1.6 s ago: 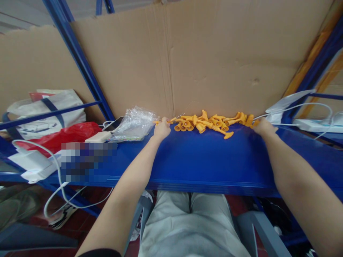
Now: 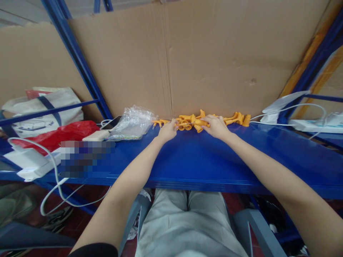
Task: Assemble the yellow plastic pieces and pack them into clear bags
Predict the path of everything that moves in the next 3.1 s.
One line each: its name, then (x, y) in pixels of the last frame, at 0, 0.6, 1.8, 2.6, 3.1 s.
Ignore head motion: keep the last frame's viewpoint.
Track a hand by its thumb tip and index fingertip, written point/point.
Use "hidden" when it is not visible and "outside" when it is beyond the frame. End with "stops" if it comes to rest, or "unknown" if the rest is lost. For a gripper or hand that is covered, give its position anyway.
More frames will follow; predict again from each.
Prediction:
left hand: (176, 127)/(178, 124) (183, 126)/(184, 123) (184, 125)/(183, 122) stops
right hand: (202, 124)/(198, 120) (200, 126)/(193, 121) (200, 125)/(201, 125) (200, 124)/(202, 124) (200, 121)/(202, 127)

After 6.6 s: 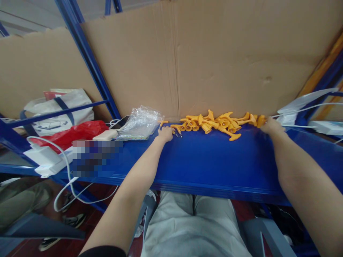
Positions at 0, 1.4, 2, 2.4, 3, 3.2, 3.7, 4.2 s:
yellow T-handle corkscrew: (171, 131) (172, 132) (174, 127) (182, 126) (183, 127) (186, 127) (188, 128) (189, 127)
yellow bell-shaped plastic sleeve: hidden (256, 122) (232, 121) (213, 127) (206, 129) (207, 128) stops
left hand: (170, 134)/(175, 131) (169, 132)/(171, 130) (169, 130)/(172, 125) (181, 130)/(186, 125) (186, 129)/(189, 125) (190, 130)/(191, 126) (192, 129)/(190, 126) (192, 129)/(191, 126)
right hand: (255, 124)/(262, 119) (251, 126)/(257, 121) (229, 125)/(227, 119) (210, 130)/(209, 126) (205, 131)/(204, 127) (207, 131)/(206, 126) (207, 134)/(207, 125) (211, 114)/(211, 131)

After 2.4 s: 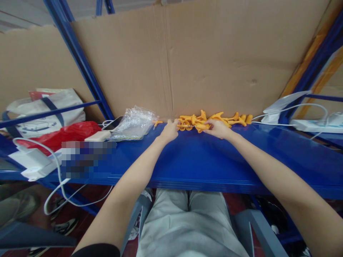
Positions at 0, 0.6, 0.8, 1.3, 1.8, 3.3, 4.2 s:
yellow T-handle corkscrew: (176, 126) (177, 127) (180, 127) (182, 128) (183, 127) stops
yellow bell-shaped plastic sleeve: (205, 126) (199, 128) (200, 127) (198, 127) (200, 126) stops
left hand: (175, 129)/(180, 125) (180, 129)/(182, 125) (183, 129)/(185, 126) (186, 129)/(184, 126) (186, 129)/(184, 125) stops
right hand: (203, 130)/(202, 125) (198, 131)/(197, 127) (200, 130)/(199, 126) (200, 133)/(200, 124) (203, 115)/(203, 131) (202, 115)/(201, 129) (199, 119)/(201, 126)

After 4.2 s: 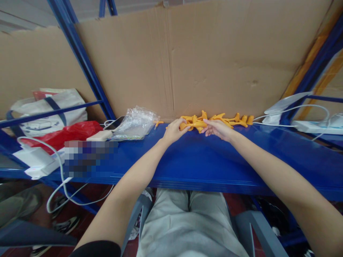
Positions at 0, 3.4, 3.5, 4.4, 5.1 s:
yellow bell-shaped plastic sleeve: (244, 120) (256, 128) (255, 128) (252, 131) (249, 131)
left hand: (188, 127)/(186, 124) (174, 134)/(176, 133) stops
right hand: (200, 119)/(202, 126) (258, 121)/(260, 118) unknown

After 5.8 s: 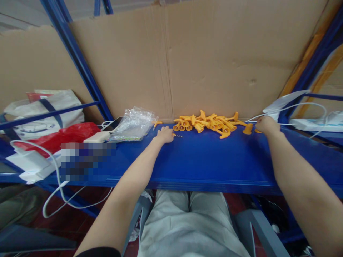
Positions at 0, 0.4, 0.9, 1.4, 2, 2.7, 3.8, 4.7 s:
yellow T-handle corkscrew: (172, 134) (173, 135) (175, 135) (180, 126) (183, 127) stops
yellow bell-shaped plastic sleeve: (248, 129) (248, 129) (244, 126) (213, 122) (201, 125) stops
left hand: (173, 134)/(173, 134) (169, 137)/(171, 132) (170, 136)/(173, 135) (178, 128)/(178, 124) (183, 130)/(184, 124) (187, 129)/(184, 125) (189, 127)/(185, 124) (190, 127)/(184, 124)
right hand: (258, 122)/(256, 123) (257, 123)/(257, 123) (240, 130)/(243, 130) (213, 124)/(209, 120) (203, 127)/(197, 123) (201, 128)/(198, 119) (201, 119)/(206, 129) (203, 122)/(202, 125)

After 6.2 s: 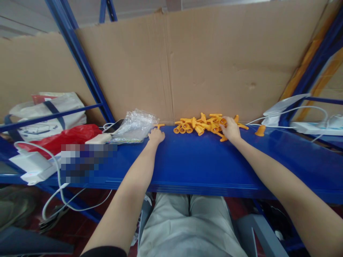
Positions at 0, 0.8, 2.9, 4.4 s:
yellow bell-shaped plastic sleeve: (223, 122) (217, 123) (216, 125) hidden
yellow T-handle corkscrew: (159, 126) (164, 132) (168, 135) (182, 128)
yellow bell-shaped plastic sleeve: (260, 131) (260, 131) hidden (199, 125)
left hand: (163, 132)/(159, 131) (171, 133)/(170, 134) (163, 135)/(166, 132) (184, 130)/(184, 126)

